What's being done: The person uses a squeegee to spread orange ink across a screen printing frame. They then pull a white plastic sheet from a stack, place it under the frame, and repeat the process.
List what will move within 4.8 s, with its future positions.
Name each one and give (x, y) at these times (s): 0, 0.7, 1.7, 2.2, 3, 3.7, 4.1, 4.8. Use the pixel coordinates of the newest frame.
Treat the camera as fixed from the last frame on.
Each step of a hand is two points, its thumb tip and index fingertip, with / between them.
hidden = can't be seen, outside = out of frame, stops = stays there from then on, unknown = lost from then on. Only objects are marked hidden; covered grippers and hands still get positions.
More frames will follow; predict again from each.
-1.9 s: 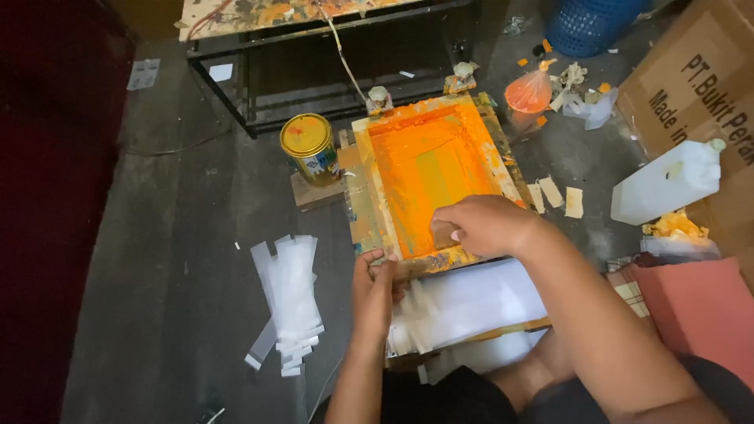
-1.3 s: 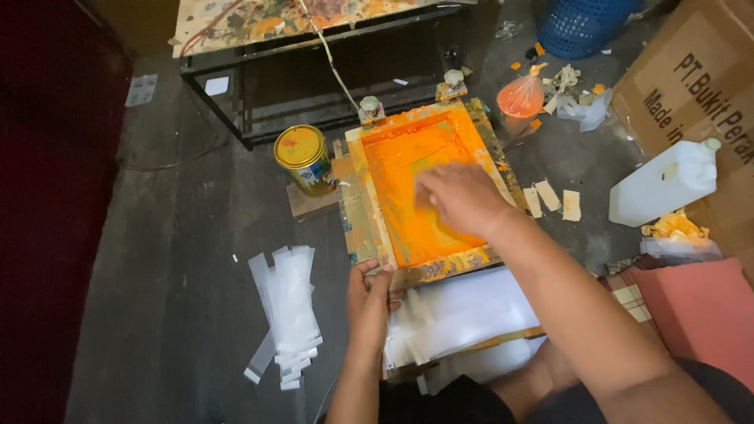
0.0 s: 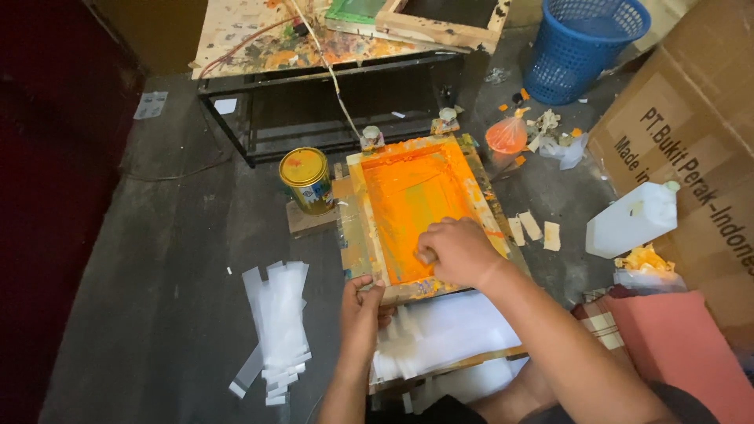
small wooden squeegee: (426, 253) (429, 238) (416, 222) (438, 263) (418, 195) (419, 220) (431, 247) (434, 249)
right hand: (444, 258)/(432, 265) (432, 244)/(417, 225) (430, 230)/(403, 218) (455, 263)/(429, 263) (434, 199)/(418, 191) (430, 227)/(418, 221) (448, 246)/(429, 250) (454, 255)/(436, 252)

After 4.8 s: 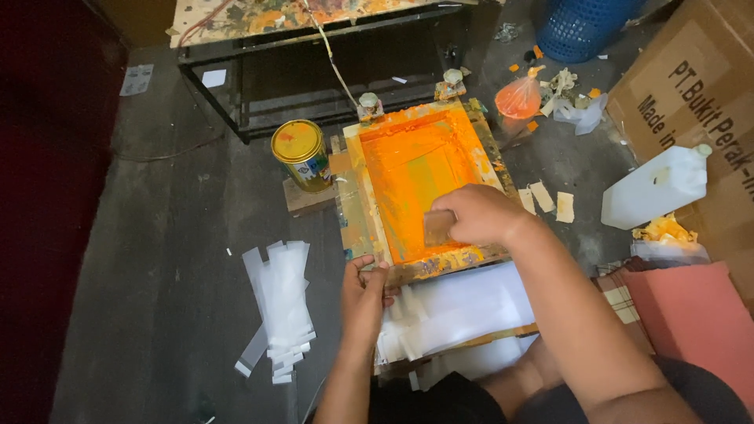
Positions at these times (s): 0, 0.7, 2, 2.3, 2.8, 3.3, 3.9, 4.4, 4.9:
small wooden squeegee: (439, 226) (416, 176) (436, 236) (436, 239) (407, 146) (422, 201) (503, 226) (516, 205) (528, 200)
wooden screen printing frame with orange ink: (422, 188) (421, 188) (423, 185) (424, 186) (425, 191) (423, 190) (428, 190) (439, 191) (439, 187)
left hand: (383, 264)/(375, 261) (381, 264)/(372, 262) (383, 262)/(374, 261) (382, 262)/(373, 261) (380, 265)/(373, 261) (382, 265)/(373, 260) (384, 269)/(373, 263) (383, 269)/(374, 260) (368, 272)/(369, 256)
right hand: (461, 231)/(442, 229) (434, 177)/(424, 168) (439, 242)/(447, 241) (441, 246)/(448, 247) (410, 140)/(411, 140) (431, 202)/(417, 196) (520, 238)/(505, 218) (534, 220)/(514, 203) (546, 218)/(526, 199)

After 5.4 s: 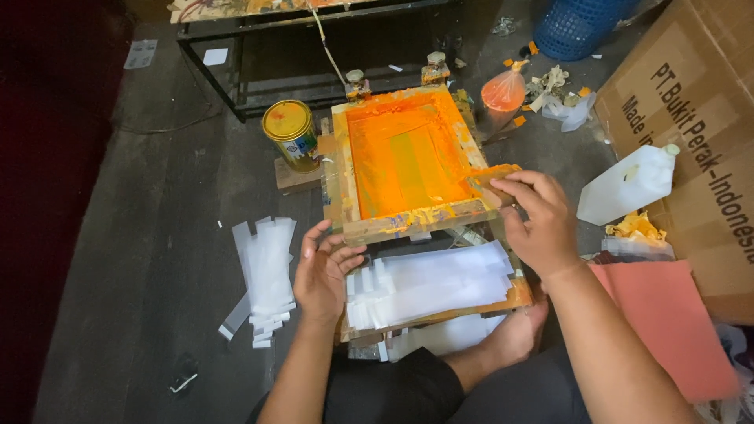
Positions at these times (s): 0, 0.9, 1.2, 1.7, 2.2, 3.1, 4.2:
small wooden squeegee: (492, 183) (500, 168) (500, 165) (500, 165) (497, 168) (499, 174) (495, 175)
translucent white plastic strip: (421, 237) (421, 237) (421, 237) (428, 229) (416, 222) (243, 253) (267, 263)
left hand: (307, 248)/(327, 223) (258, 258)/(318, 216) (342, 240)/(345, 232) (423, 248)/(422, 213) (413, 245)/(418, 226) (223, 305)/(223, 277) (277, 306)/(274, 275)
right hand: (508, 202)/(496, 183) (493, 201)/(500, 171) (494, 198)/(501, 167) (491, 201)/(500, 166) (491, 204)/(498, 169) (496, 206)/(498, 175) (490, 209)/(492, 179)

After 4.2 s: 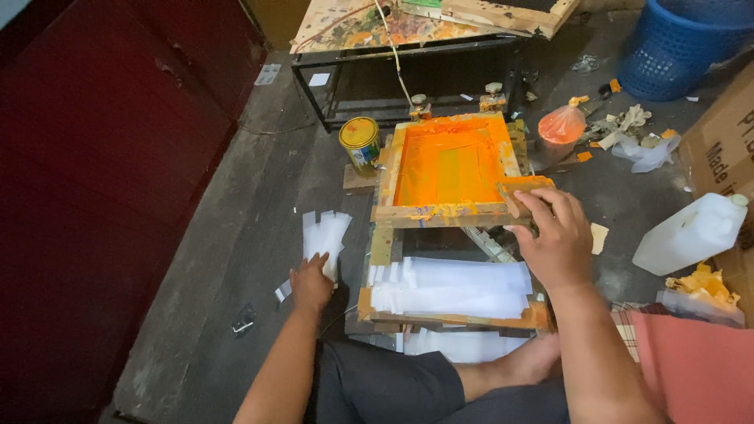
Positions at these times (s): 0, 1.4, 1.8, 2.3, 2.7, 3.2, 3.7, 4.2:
translucent white plastic strip: hidden hidden hidden (458, 284) (438, 259) (445, 247) (447, 235) (456, 233)
left hand: (324, 280)/(327, 255) (420, 284)/(430, 267) (418, 294)/(436, 275) (412, 293)/(418, 289) (400, 285)/(408, 286) (416, 273)/(420, 259) (440, 248)/(436, 234) (455, 242)/(443, 235)

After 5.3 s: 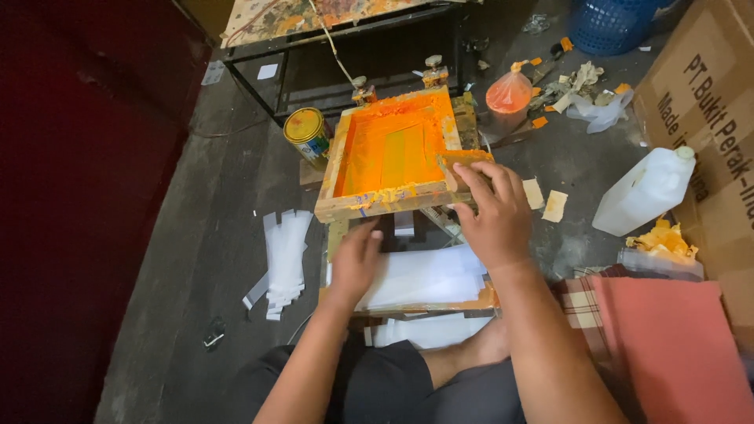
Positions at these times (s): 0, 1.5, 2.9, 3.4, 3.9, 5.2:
small wooden squeegee: (464, 166) (464, 181) (408, 170) (390, 217) (387, 209) (377, 128)
wooden screen printing frame with orange ink: (392, 150) (392, 158) (387, 174) (384, 174) (379, 175) (379, 165)
left hand: (377, 233)/(378, 224) (278, 228)/(318, 207) (325, 224)/(342, 220) (328, 223)/(344, 219) (328, 223)/(342, 220) (326, 222)/(339, 215)
right hand: (460, 203)/(457, 168) (464, 220)/(453, 189) (417, 180)/(415, 161) (391, 225)/(393, 219) (379, 216)/(392, 216) (371, 132)/(382, 129)

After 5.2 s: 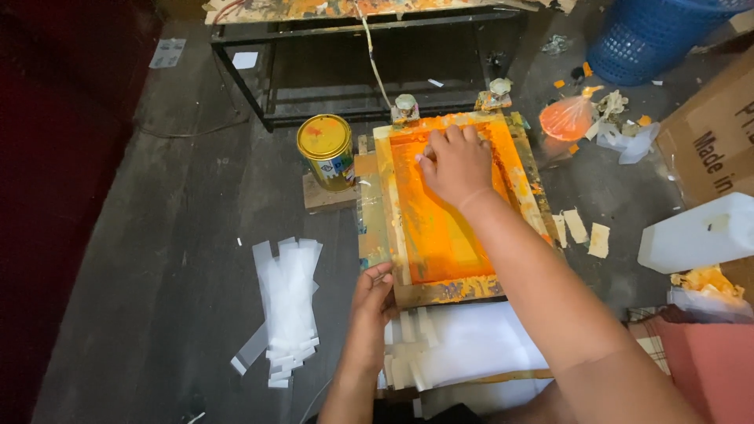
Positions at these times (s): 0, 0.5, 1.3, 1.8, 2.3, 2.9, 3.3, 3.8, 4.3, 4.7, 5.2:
small wooden squeegee: (429, 153) (433, 180) (459, 253) (447, 188) (430, 167) (432, 186) (439, 220) (454, 253) (449, 197) (432, 152) (435, 176)
right hand: (423, 158)/(435, 154) (426, 182)/(442, 179) (453, 259)/(466, 269) (440, 193)/(455, 196) (423, 168)/(436, 164) (425, 188)/(439, 184) (434, 224)/(448, 220) (426, 246)/(459, 258) (424, 195)/(453, 209) (407, 154)/(438, 155) (415, 180)/(440, 176)

